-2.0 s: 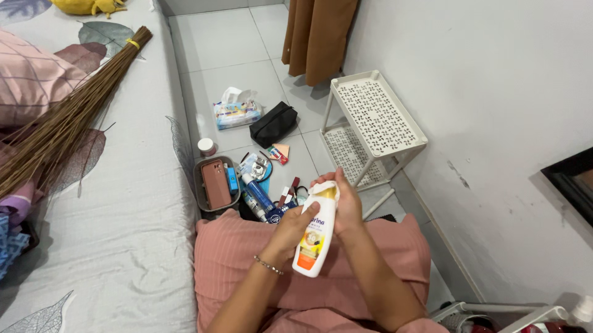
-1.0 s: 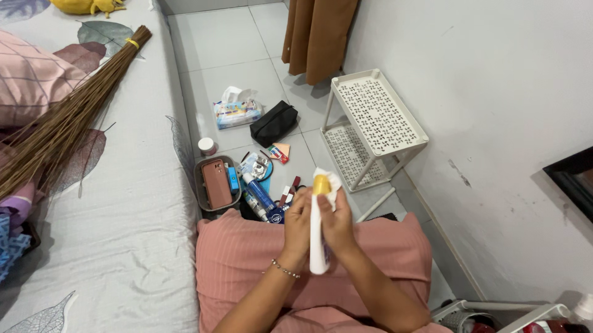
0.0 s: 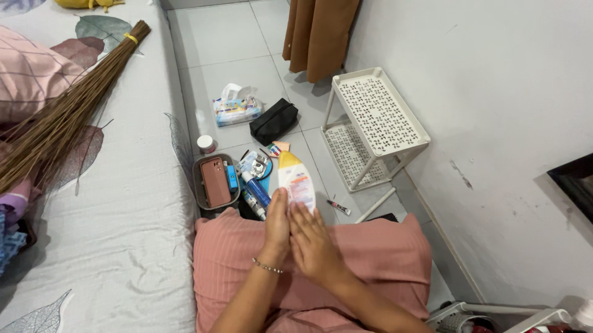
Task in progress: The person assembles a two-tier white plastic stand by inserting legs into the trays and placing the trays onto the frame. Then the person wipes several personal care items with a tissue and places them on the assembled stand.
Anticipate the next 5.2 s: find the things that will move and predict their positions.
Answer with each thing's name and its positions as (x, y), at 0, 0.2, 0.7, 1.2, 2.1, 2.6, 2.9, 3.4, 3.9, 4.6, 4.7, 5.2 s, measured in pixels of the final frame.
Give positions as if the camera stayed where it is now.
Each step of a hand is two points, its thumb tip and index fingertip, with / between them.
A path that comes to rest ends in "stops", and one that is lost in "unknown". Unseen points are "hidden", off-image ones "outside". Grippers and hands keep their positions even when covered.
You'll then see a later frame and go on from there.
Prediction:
white lotion bottle with yellow cap: (296, 190) (292, 193) (279, 189) (328, 212) (286, 204) (270, 200) (272, 193) (278, 213) (279, 210) (259, 192) (249, 185) (179, 179)
crumpled white tissue: (321, 222) (308, 239) (310, 230) (316, 224) (326, 211) (279, 208) (278, 205) hidden hidden (280, 182) (276, 177) (240, 188)
left hand: (280, 188)/(295, 191) (273, 188)/(292, 182) (263, 191)/(282, 180) (302, 200)/(325, 193) (273, 197)/(301, 184) (255, 199)/(289, 185) (259, 196)/(289, 184) (269, 196)/(298, 208) (267, 197)/(300, 202) (252, 185)/(276, 185) (242, 183)/(263, 179) (170, 189)/(189, 172)
right hand: (295, 237)/(291, 212) (319, 226)/(310, 207) (311, 231)/(306, 217) (344, 183)/(334, 174) (328, 182)/(327, 184) (262, 206)/(259, 182) (265, 223)/(268, 195) (263, 168)/(277, 179) (296, 161)/(287, 160) (276, 167)/(272, 156) (275, 169)/(274, 152) (240, 170)/(237, 174)

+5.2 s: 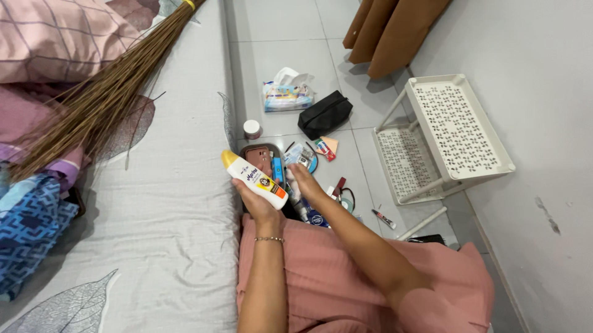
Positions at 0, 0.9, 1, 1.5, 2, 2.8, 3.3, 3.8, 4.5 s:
white lotion bottle with yellow cap: (256, 180) (358, 189) (357, 194) (387, 183) (387, 170) (400, 166) (403, 172) (407, 177) (407, 177)
crumpled white tissue: (293, 185) (280, 189) stops
peach eyeshadow palette: (329, 146) (329, 146) (329, 146) (329, 146) (329, 146) (329, 146) (329, 146) (329, 146) (315, 161)
left hand: (232, 182)/(250, 164) (336, 196)/(332, 194) (335, 192)/(329, 191) (362, 183)/(356, 183) (366, 191)/(356, 188) (371, 193)/(362, 189) (351, 181)/(342, 182) (335, 163)/(328, 165) (324, 153)/(320, 153)
right hand: (295, 166)/(289, 169) (377, 188)/(381, 175) (379, 198)/(381, 185) (398, 183)/(397, 178) (382, 176)/(380, 176) (407, 173)/(415, 166) (393, 177)/(400, 178) (331, 168)/(338, 166) (329, 157)/(331, 151)

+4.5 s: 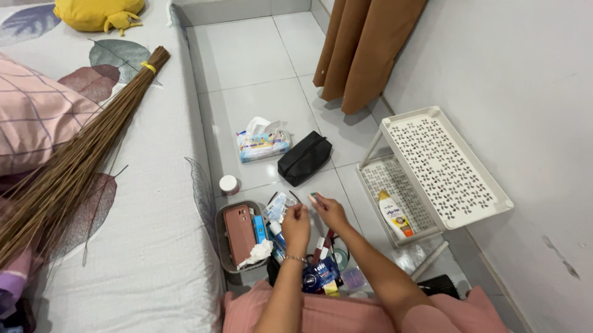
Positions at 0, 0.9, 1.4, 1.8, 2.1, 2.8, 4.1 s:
peach eyeshadow palette: (298, 209) (312, 206) (243, 224) (243, 219) (268, 219) (298, 225) (320, 233)
small red and green packet with white back: (314, 199) (358, 255) (356, 253) (349, 253) (340, 246) (326, 237) (326, 237)
white tissue sheet: hidden hidden hidden hidden hidden (269, 128) (339, 236)
left hand: (305, 207)/(301, 206) (311, 210)/(312, 210) (236, 224)/(237, 221) (215, 230)/(223, 211) (235, 218)/(256, 207) (270, 215)/(287, 206) (311, 213)/(335, 216)
right hand: (313, 205)/(314, 197) (357, 257)/(362, 251) (359, 254)/(359, 246) (354, 251)/(353, 243) (343, 242)/(345, 239) (276, 139)/(276, 132) (328, 258)/(321, 244)

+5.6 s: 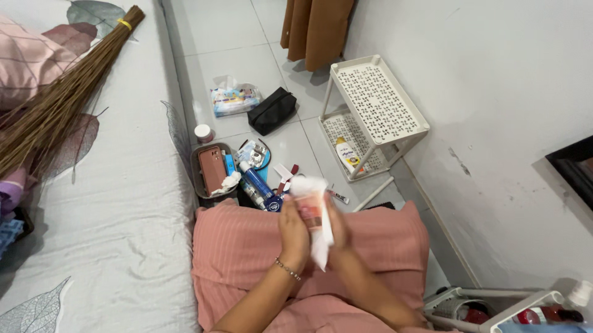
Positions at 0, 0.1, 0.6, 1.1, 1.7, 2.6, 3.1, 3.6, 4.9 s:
peach eyeshadow palette: (310, 210) (296, 208) (326, 201) (317, 198) (320, 198) (311, 200) (288, 199) (277, 191) (355, 113)
white tissue sheet: (317, 217) (305, 218) (337, 206) (325, 184) (340, 197) (327, 209) (312, 200) (300, 206) (391, 145)
left hand: (287, 200)/(302, 198) (274, 198)/(289, 192) (320, 208)/(319, 206) (314, 211)/(314, 205) (308, 206)/(310, 204) (296, 199)/(296, 193) (286, 197)/(292, 191) (269, 196)/(271, 190) (346, 111)/(343, 107)
right hand: (331, 195)/(311, 194) (315, 216)/(295, 208) (350, 195)/(332, 196) (331, 198)/(333, 184) (358, 184)/(341, 181) (327, 198)/(323, 193) (309, 222)/(297, 199) (294, 223)/(281, 209) (407, 131)/(409, 128)

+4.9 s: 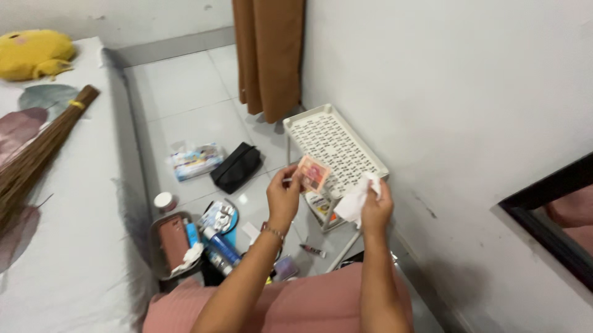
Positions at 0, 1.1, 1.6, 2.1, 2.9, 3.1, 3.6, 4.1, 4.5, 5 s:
peach eyeshadow palette: (312, 173) (331, 130) (327, 125) stops
white tissue sheet: (357, 199) (361, 197) (361, 196) (320, 203) (277, 230) (278, 231) (284, 221) (286, 216) (300, 213) (287, 215)
dark red lip gloss with white cap: (251, 250) (251, 250) (251, 250) (251, 250) (251, 243) (251, 241) (251, 236) (285, 236) (286, 220) (280, 216)
left hand: (301, 174)/(299, 169) (336, 140)/(328, 133) (326, 136)/(320, 122) (230, 225)/(225, 222) (259, 258)/(252, 253) (255, 260)/(251, 253) (256, 233)/(252, 229) (282, 229)/(287, 240) (281, 222)/(287, 226) (277, 219)/(279, 218)
right hand: (371, 184)/(374, 179) (377, 180)/(375, 177) (375, 179)/(376, 177) (332, 197)/(335, 189) (278, 227)/(272, 217) (279, 226)/(273, 216) (290, 216)/(287, 204) (283, 215)/(287, 215) (307, 197)/(302, 205) (298, 203)/(285, 204)

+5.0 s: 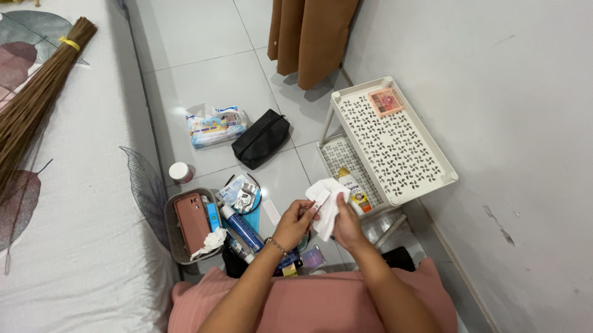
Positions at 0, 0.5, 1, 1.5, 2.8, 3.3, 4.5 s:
white tissue sheet: (326, 204) (328, 200) (328, 203) (329, 200) (312, 195) (321, 196) (320, 208)
dark red lip gloss with white cap: (317, 204) (311, 203) (317, 208) (312, 210) (400, 168) (418, 180) (419, 187)
left hand: (314, 208)/(315, 205) (311, 206)/(310, 202) (317, 212)/(314, 206) (313, 208)/(315, 206) (403, 182)/(401, 171) (430, 192)/(425, 187) (280, 237)/(276, 227)
right hand: (341, 194)/(323, 191) (340, 191)/(329, 183) (326, 200)/(335, 196) (328, 199)/(334, 185) (315, 201)/(316, 194) (323, 202)/(323, 195) (320, 210)/(320, 202)

